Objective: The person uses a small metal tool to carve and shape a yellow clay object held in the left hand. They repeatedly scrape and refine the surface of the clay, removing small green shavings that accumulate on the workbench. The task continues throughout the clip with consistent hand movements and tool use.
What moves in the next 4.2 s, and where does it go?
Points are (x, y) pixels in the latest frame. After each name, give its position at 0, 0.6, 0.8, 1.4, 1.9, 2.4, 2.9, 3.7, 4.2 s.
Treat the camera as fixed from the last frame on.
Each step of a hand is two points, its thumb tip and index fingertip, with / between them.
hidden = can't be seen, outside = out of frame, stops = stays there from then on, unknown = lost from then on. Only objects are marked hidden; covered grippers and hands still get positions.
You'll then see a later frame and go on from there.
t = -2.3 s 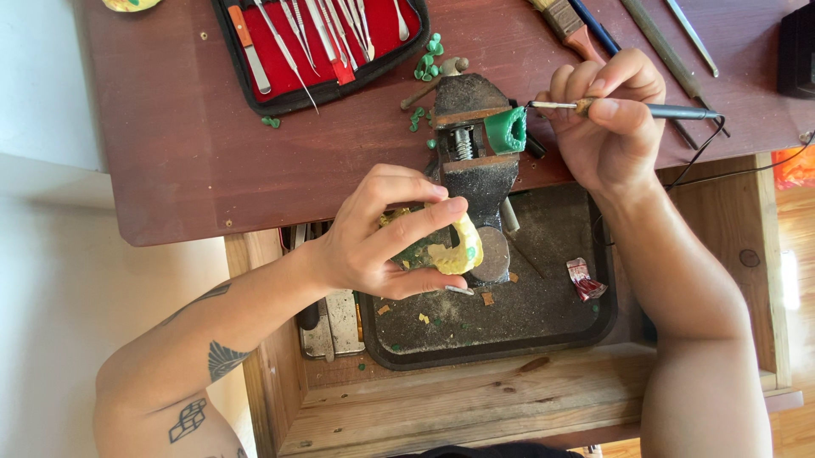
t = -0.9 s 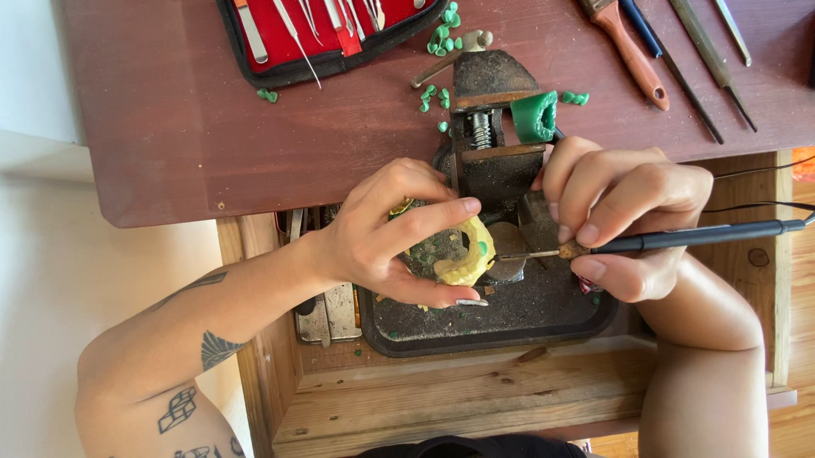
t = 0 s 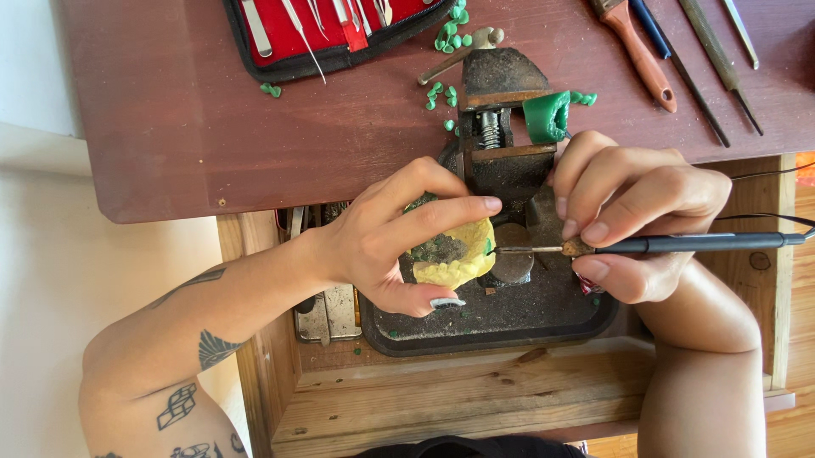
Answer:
left hand: (444, 293)/(490, 204) (439, 296)/(489, 202) (430, 290)/(492, 200) (422, 279)/(494, 199) stops

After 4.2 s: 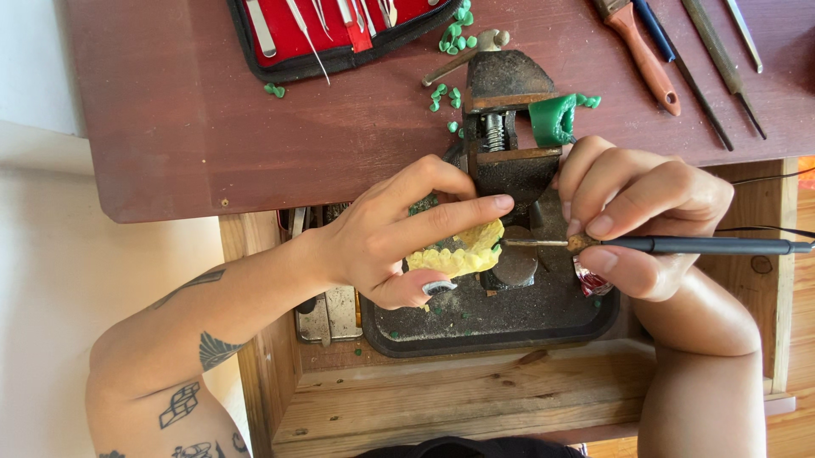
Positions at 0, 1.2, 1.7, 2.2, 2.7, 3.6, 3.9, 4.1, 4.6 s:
yellow dental model: (465, 253) (460, 248) (448, 219) (464, 225) (456, 224) (460, 211) (460, 214) (463, 210) (458, 206)
corded wax carving pen: (655, 244) (652, 248) (672, 220) (700, 155) (700, 155) (679, 123) stops
left hand: (429, 280)/(502, 203) (428, 266)/(497, 198) (421, 232)/(466, 188) (447, 246)/(472, 200) (442, 240)/(460, 198) (467, 244)/(461, 178) (465, 239)/(465, 181) (466, 242)/(467, 162) (454, 238)/(445, 186)
right hand: (587, 254)/(607, 232) (589, 258)/(619, 231) (630, 225)/(656, 200) (651, 156)/(677, 132) (648, 155)/(677, 131) (645, 145)/(659, 112) stops

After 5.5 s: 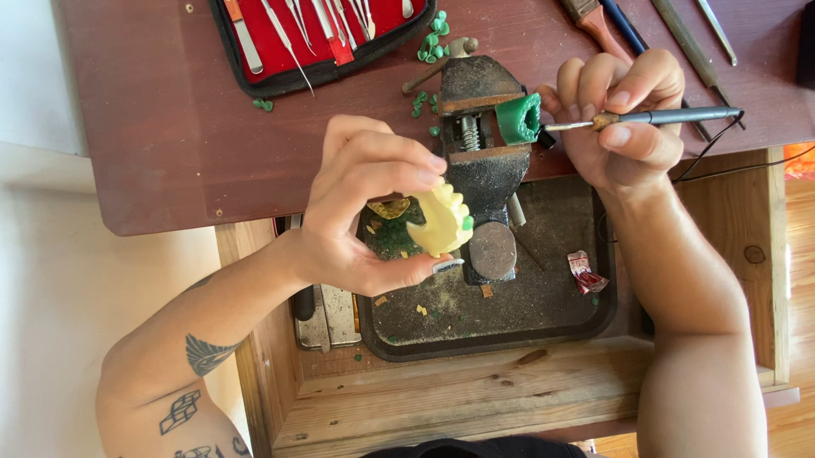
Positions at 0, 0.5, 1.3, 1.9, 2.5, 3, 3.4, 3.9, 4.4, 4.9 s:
yellow dental model: (442, 219) (456, 232) stops
left hand: (440, 258)/(428, 186) (456, 275)/(456, 203) stops

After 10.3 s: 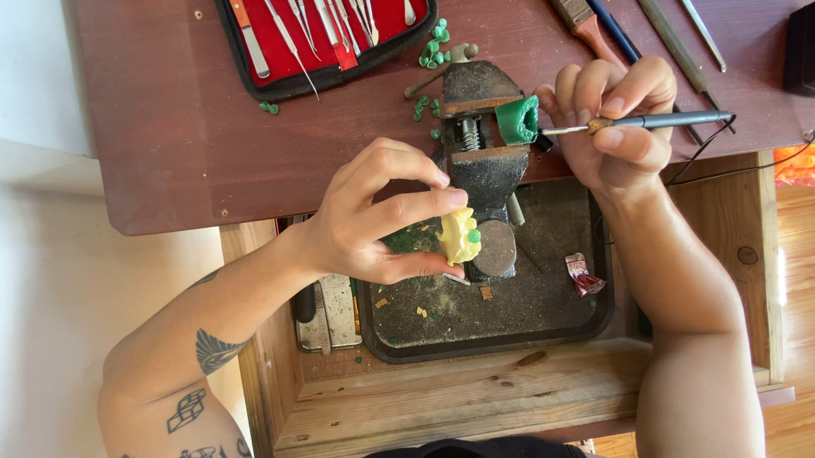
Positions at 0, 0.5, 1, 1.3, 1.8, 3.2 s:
corded wax carving pen: (637, 122) (619, 228) stops
left hand: (460, 276)/(458, 202) (439, 275)/(453, 198) (462, 280)/(451, 213) stops
right hand: (602, 138)/(619, 113) (552, 256)/(572, 230) (556, 254)/(575, 227) (553, 251)/(572, 227) (553, 247)/(572, 224) (551, 239)/(572, 219)

